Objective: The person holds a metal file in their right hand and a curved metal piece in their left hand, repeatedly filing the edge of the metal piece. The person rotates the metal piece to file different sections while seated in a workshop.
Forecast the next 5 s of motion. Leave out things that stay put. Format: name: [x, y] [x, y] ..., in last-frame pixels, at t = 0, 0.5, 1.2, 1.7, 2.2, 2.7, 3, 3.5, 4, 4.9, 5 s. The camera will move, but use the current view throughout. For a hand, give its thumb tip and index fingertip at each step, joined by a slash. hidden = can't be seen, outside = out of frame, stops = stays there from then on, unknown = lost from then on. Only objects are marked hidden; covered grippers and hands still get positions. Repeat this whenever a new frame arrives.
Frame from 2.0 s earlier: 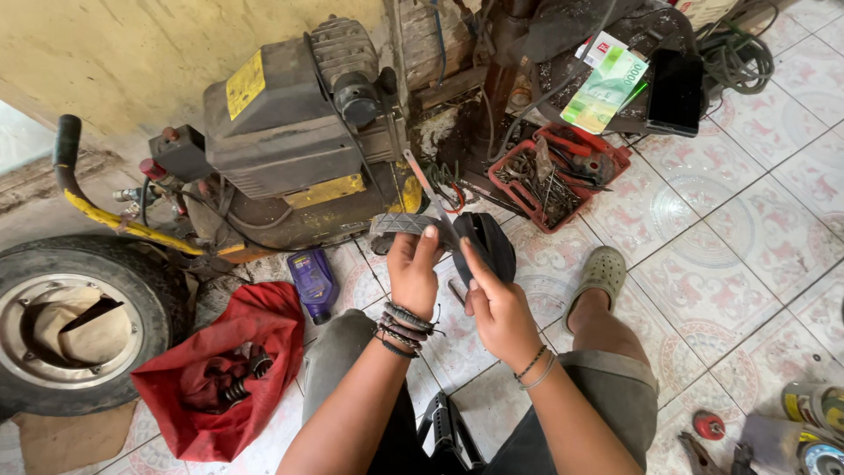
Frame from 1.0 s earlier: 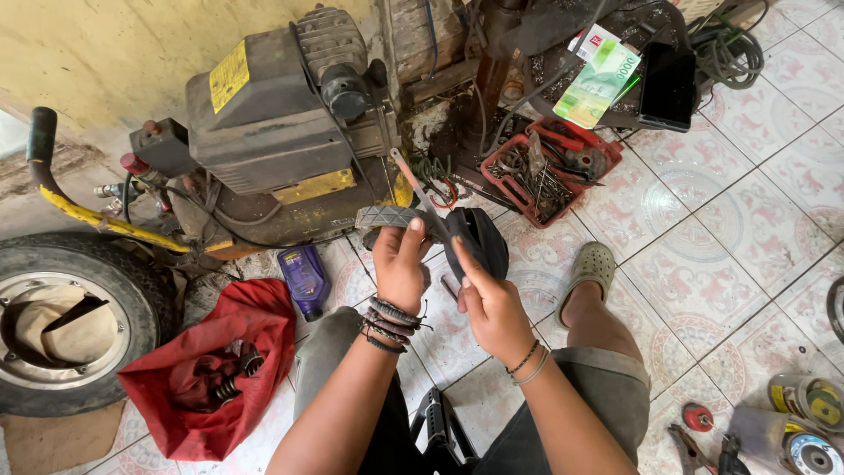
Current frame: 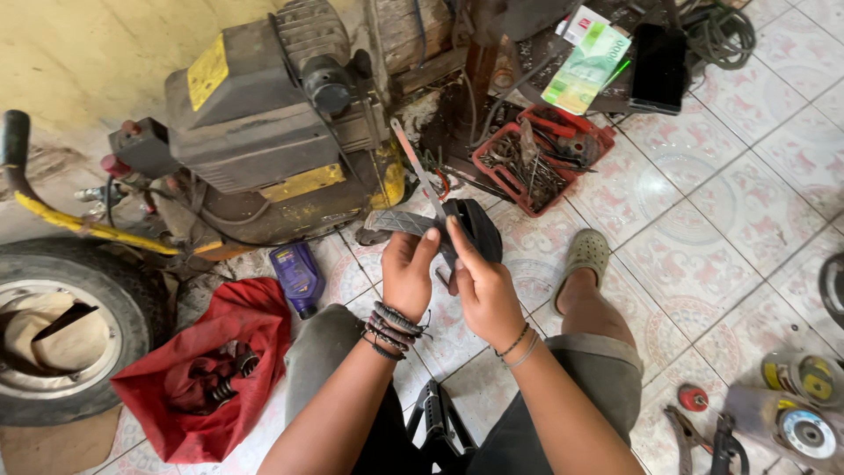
thin metal file blade with orange tip: [427, 185] [437, 184] [433, 199] [435, 189] [435, 196] [410, 197] [437, 187] [419, 192] [410, 207] [404, 207] [419, 191]
curved grey strip: [406, 223] [414, 226] [409, 219] [412, 224] [411, 227] [384, 216] [416, 221] [398, 217] [375, 213] [370, 211] [396, 219]
left hand: [426, 237]/[426, 239] [433, 245]/[434, 240] [429, 235]/[430, 230] [437, 240]/[437, 246] [434, 241]/[435, 246] [407, 223]/[411, 226] [439, 237]/[439, 239] [423, 230]/[425, 230] [398, 216]/[403, 220] [393, 219]/[399, 225] [424, 226]/[424, 235]
right hand: [463, 264]/[449, 223] [467, 262]/[454, 214] [463, 268]/[448, 225] [465, 261]/[452, 218] [465, 265]/[452, 224] [452, 273]/[435, 234] [469, 262]/[456, 219] [458, 270]/[443, 229] [455, 279]/[435, 241] [452, 279]/[432, 240] [457, 267]/[442, 228]

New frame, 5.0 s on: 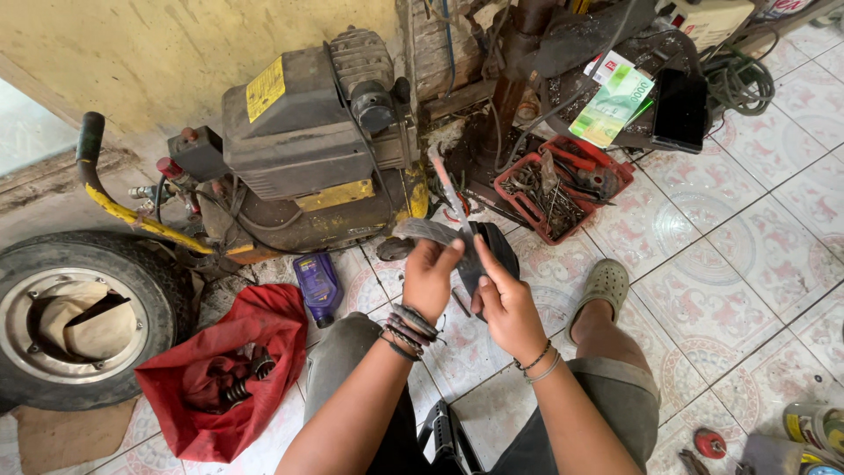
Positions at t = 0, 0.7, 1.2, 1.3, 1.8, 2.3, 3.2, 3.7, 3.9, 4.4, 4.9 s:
thin metal file blade with orange tip: [456, 206] [445, 210] [438, 220] [435, 220] [473, 203] [449, 207] [471, 201] [463, 208] [450, 210] [438, 213] [440, 214]
curved grey strip: [430, 231] [414, 223] [399, 220] [394, 218] [446, 233] [421, 229] [445, 234] [434, 235] [416, 227] [404, 228] [404, 230]
left hand: [455, 240]/[454, 249] [439, 231]/[442, 232] [421, 221]/[426, 227] [411, 224]/[417, 230] [470, 250]/[468, 258] [454, 234]/[452, 235] [468, 252]/[465, 257] [456, 246]/[455, 258] [440, 224]/[442, 237] [418, 226]/[424, 241] [420, 228]/[426, 241]
right hand: [486, 281]/[475, 241] [480, 284]/[466, 245] [478, 290]/[462, 252] [476, 290]/[459, 253] [499, 275]/[490, 235] [485, 279]/[471, 239] [498, 274]/[488, 232] [490, 276]/[479, 237] [484, 284]/[472, 244] [475, 286]/[461, 247] [475, 285]/[463, 247]

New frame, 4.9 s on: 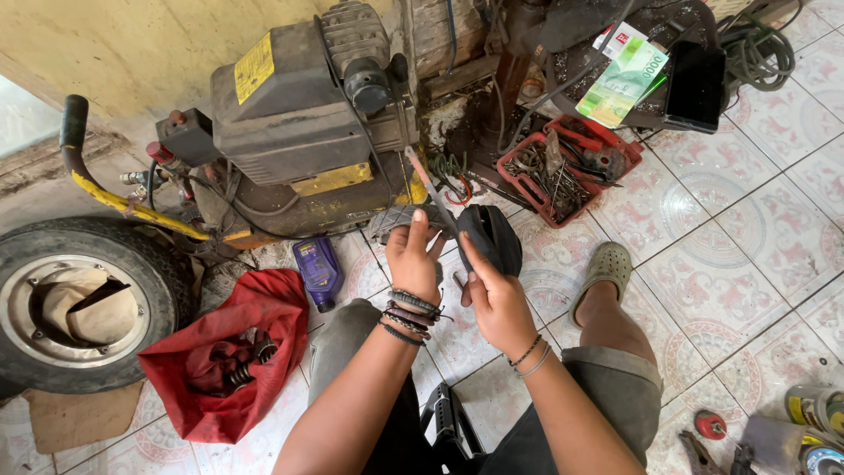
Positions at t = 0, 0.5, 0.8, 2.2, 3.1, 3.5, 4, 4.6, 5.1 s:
curved grey strip: [402, 218] [415, 218] [404, 218] [414, 223] [418, 224] [416, 224] [407, 222] [399, 219] [409, 221]
left hand: [419, 215]/[425, 229] [432, 219]/[436, 234] [419, 213]/[425, 231] [431, 218]/[435, 236] [438, 222]/[442, 238] [435, 219]/[439, 235] [422, 214]/[429, 231] [415, 210]/[423, 226] [426, 215]/[432, 232]

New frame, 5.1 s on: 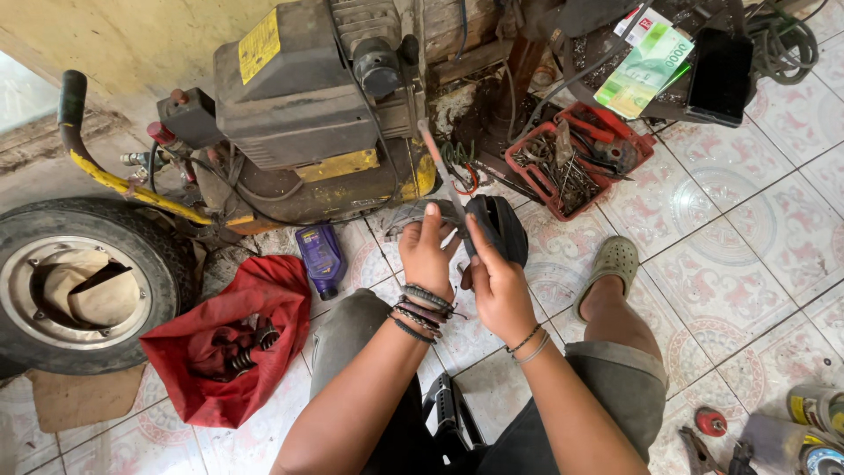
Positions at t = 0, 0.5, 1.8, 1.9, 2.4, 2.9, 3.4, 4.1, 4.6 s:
thin metal file blade with orange tip: [448, 183] [453, 180] [447, 184] [442, 188] [438, 189] [473, 173] [472, 184] [443, 192] [442, 195]
left hand: [434, 207]/[439, 224] [441, 210]/[445, 230] [431, 209]/[437, 227] [420, 207]/[429, 224] [416, 202]/[426, 219] [422, 214]/[436, 213] [440, 220]/[451, 205] [428, 211]/[432, 219] [420, 204]/[426, 215]
right hand: [478, 260]/[467, 219] [482, 258]/[472, 216] [477, 260]/[467, 220] [474, 263]/[463, 224] [474, 264]/[461, 224] [494, 259]/[490, 217] [491, 264]/[488, 225] [479, 271]/[467, 231] [480, 273]/[467, 235]

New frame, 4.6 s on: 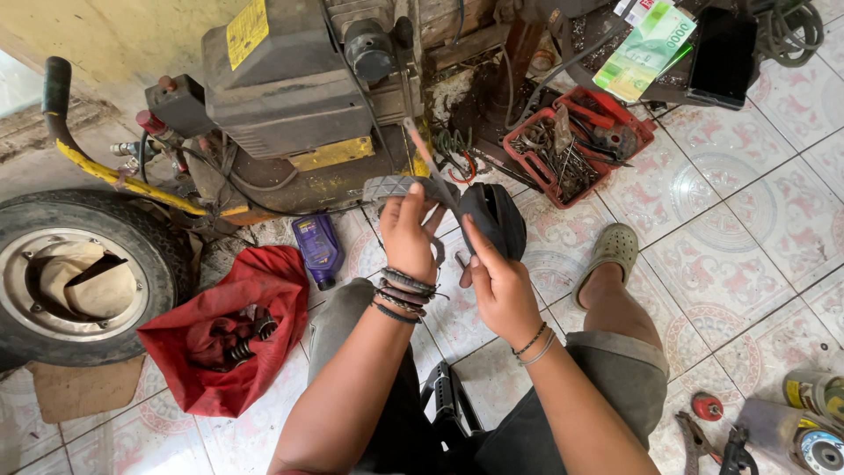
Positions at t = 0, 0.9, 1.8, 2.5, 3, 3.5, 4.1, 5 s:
thin metal file blade with orange tip: [438, 179] [461, 174] [458, 167] [462, 174] [454, 175] [455, 177] [465, 165] [469, 167]
curved grey strip: [404, 187] [423, 186] [426, 197] [430, 197] [422, 197] [421, 194] [437, 200] [441, 202]
left hand: [416, 189]/[423, 201] [438, 192]/[441, 207] [455, 200]/[453, 213] [459, 202]/[457, 217] [451, 196]/[452, 212] [444, 195]/[447, 210] [465, 209]/[462, 225] [470, 216]/[467, 230]
right hand: [476, 259]/[464, 220] [485, 252]/[481, 211] [489, 250]/[481, 208] [494, 251]/[484, 208] [490, 257]/[479, 214] [492, 256]/[480, 215] [497, 250]/[487, 207] [501, 245]/[490, 203]

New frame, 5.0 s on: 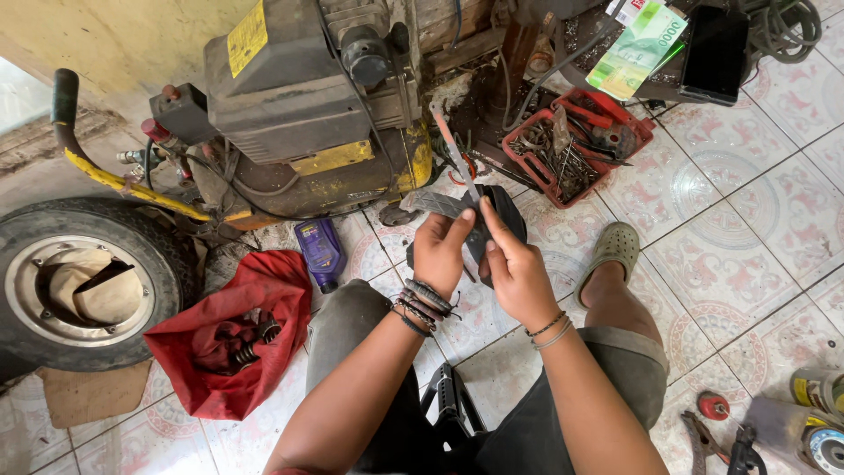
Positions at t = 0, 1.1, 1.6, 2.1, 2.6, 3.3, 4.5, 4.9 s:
thin metal file blade with orange tip: [462, 168] [464, 166] [554, 151] [474, 166] [444, 180] [455, 172] [452, 165] [435, 187]
curved grey strip: [437, 203] [440, 197] [434, 202] [433, 196] [411, 194] [427, 197] [431, 200] [402, 193]
left hand: [465, 216]/[463, 230] [462, 216]/[462, 222] [438, 205]/[462, 199] [444, 200]/[453, 206] [423, 190]/[430, 209] [450, 198]/[453, 215] [456, 206]/[459, 225] [420, 184]/[429, 204]
right hand: [494, 244]/[483, 203] [494, 246]/[484, 206] [529, 246]/[551, 208] [497, 250]/[496, 209] [481, 257]/[469, 216] [489, 253]/[479, 208] [487, 245]/[470, 200] [483, 262]/[463, 221]

